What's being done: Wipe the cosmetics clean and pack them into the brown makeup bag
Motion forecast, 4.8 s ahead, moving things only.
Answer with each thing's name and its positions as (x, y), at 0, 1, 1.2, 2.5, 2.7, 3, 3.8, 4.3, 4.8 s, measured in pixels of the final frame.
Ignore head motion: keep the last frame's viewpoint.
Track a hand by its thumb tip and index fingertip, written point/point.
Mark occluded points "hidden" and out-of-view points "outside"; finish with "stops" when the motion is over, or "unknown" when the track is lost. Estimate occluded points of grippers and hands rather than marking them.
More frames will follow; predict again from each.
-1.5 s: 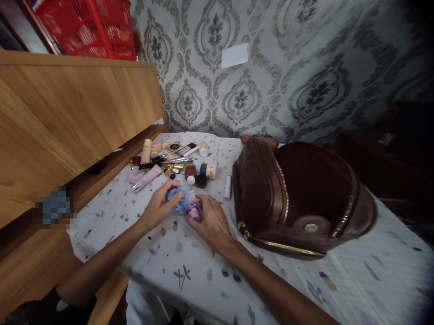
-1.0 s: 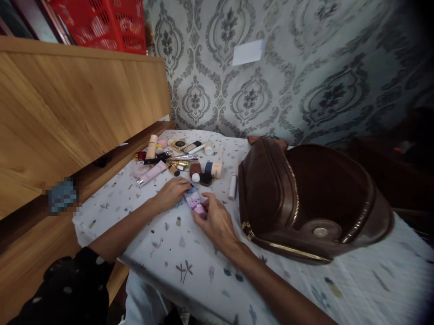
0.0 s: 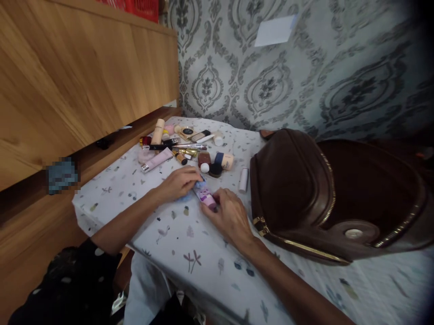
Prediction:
blue cleaning cloth: (199, 185) (197, 178) (191, 178) (202, 188) (193, 191) (192, 194) (200, 189) (201, 188) (210, 199)
short pink patterned tube: (206, 197) (205, 190) (204, 189) (203, 198) (203, 197) (201, 199) (207, 195) (214, 191) (219, 195)
left hand: (196, 181)/(202, 187) (191, 176)/(199, 178) (185, 173)/(191, 175) (195, 185)/(202, 188) (191, 178)/(199, 181) (197, 179)/(196, 186) (191, 171)/(193, 172) (201, 180)/(197, 179) (201, 188)/(199, 186)
right hand: (204, 203)/(212, 201) (211, 200)/(209, 194) (208, 197)/(209, 189) (208, 204)/(211, 201) (210, 206)/(208, 202) (208, 206)/(204, 202) (216, 196)/(214, 196) (219, 193)/(217, 191) (222, 190)/(227, 200)

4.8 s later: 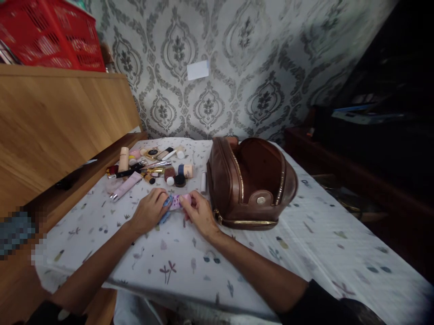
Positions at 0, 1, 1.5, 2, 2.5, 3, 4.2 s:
blue cleaning cloth: (167, 207) (154, 204) stops
short pink patterned tube: (180, 201) (187, 190) (292, 121) (252, 148) (248, 158) (249, 156) (249, 154)
left hand: (167, 200)/(166, 199) (175, 176)/(175, 174) (242, 138)/(240, 142) unknown
right hand: (180, 197)/(188, 205) (196, 182)/(193, 176) (300, 119)/(302, 111) (254, 145)/(252, 144) (248, 145)/(245, 144) (250, 145)/(247, 145) (253, 145)/(248, 145)

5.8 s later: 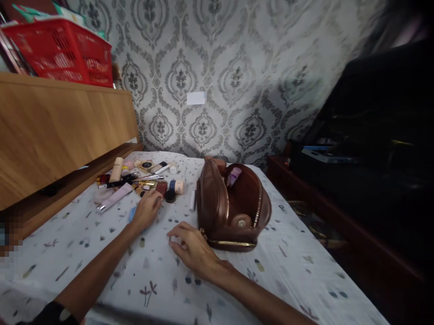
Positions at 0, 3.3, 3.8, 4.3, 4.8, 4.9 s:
left hand: (161, 198)/(164, 199) (147, 180)/(151, 181) (134, 177)/(136, 174) (141, 175)/(139, 171) (146, 180)/(145, 174) (149, 183)/(149, 176)
right hand: (173, 243)/(167, 239) (153, 264)/(148, 274) (149, 248)/(141, 250) stops

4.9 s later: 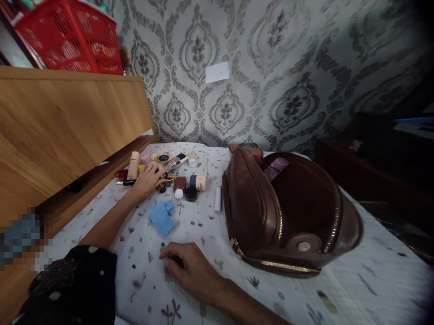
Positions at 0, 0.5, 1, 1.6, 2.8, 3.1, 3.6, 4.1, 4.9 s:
blue cleaning cloth: (161, 218) (161, 218) (161, 218) (166, 221) (174, 218) (168, 199) (164, 197) (176, 205) (168, 199)
black bottle with silver cap: (129, 182) hidden hidden hidden (179, 232) (175, 217) (178, 216) (186, 218) (184, 212)
left hand: (165, 180)/(165, 171) (158, 179)/(157, 171) (160, 197)/(164, 189) (163, 204)/(170, 197) (175, 216)/(174, 215) (170, 197)/(168, 199) (166, 197)/(167, 194) (174, 212)/(180, 204) (170, 200)/(172, 193)
right hand: (168, 262)/(157, 263) (167, 263)/(158, 264) (167, 263)/(157, 264) (168, 259)/(159, 254) (178, 244)/(166, 231) (180, 241)/(169, 231) (186, 234)/(179, 223) (191, 227)/(186, 219) (194, 217)/(193, 217)

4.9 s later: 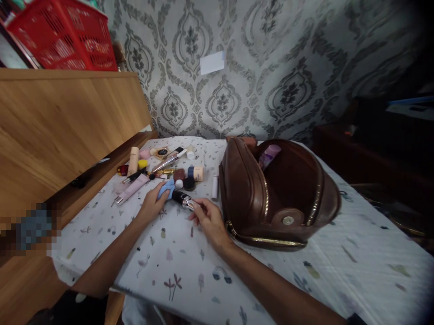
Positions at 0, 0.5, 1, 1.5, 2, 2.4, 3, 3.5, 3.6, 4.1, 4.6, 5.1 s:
blue cleaning cloth: (167, 189) (164, 190) (164, 193) (164, 194) (163, 192) (170, 206) (175, 202) (173, 197) (171, 193) (164, 180) (174, 185) (169, 183)
black bottle with silver cap: (182, 199) (182, 198) (181, 201) (182, 199) (182, 197) (182, 206) (185, 204) (184, 210) stops
left hand: (170, 190)/(171, 184) (171, 195)/(169, 189) (169, 195)/(167, 198) (172, 202)/(165, 193) (171, 201)/(164, 192) (180, 211)/(180, 201) (182, 197)/(177, 205) (179, 195)/(174, 200) (177, 194)/(174, 197) (166, 181)/(169, 177) (172, 188)/(174, 183) (167, 185)/(170, 181)
right hand: (191, 203)/(191, 204) (194, 198)/(193, 200) (188, 203)/(190, 202) (191, 197)/(193, 203) (193, 196)/(195, 196) (184, 206)/(189, 204) (193, 199)/(202, 190) (188, 206)/(193, 193) (188, 206)/(191, 195) (188, 207)/(188, 201) (186, 208)/(186, 205) (185, 208)/(185, 205)

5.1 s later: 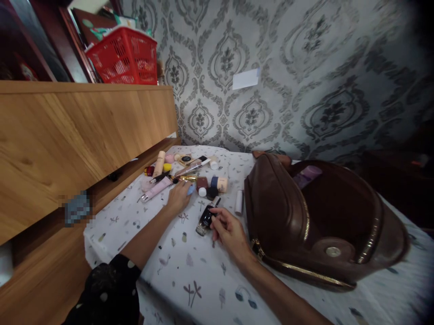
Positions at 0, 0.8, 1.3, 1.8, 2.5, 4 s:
blue cleaning cloth: (191, 190) (186, 182) hidden hidden (175, 168) (186, 219)
black bottle with silver cap: (207, 218) (207, 217) (207, 217) (209, 216) (208, 217) (232, 210)
small yellow jar: (167, 167) (167, 167) hidden hidden (183, 176) (200, 221)
left hand: (190, 191)/(193, 187) (183, 185)/(187, 180) (169, 168)/(172, 165) (176, 170)/(174, 165) (177, 171)/(179, 166) (196, 223)/(201, 213)
right hand: (210, 217)/(209, 214) (209, 215)/(208, 214) (209, 214)/(209, 215) (208, 220)/(204, 218) (210, 221)/(204, 217) (201, 234)/(199, 211)

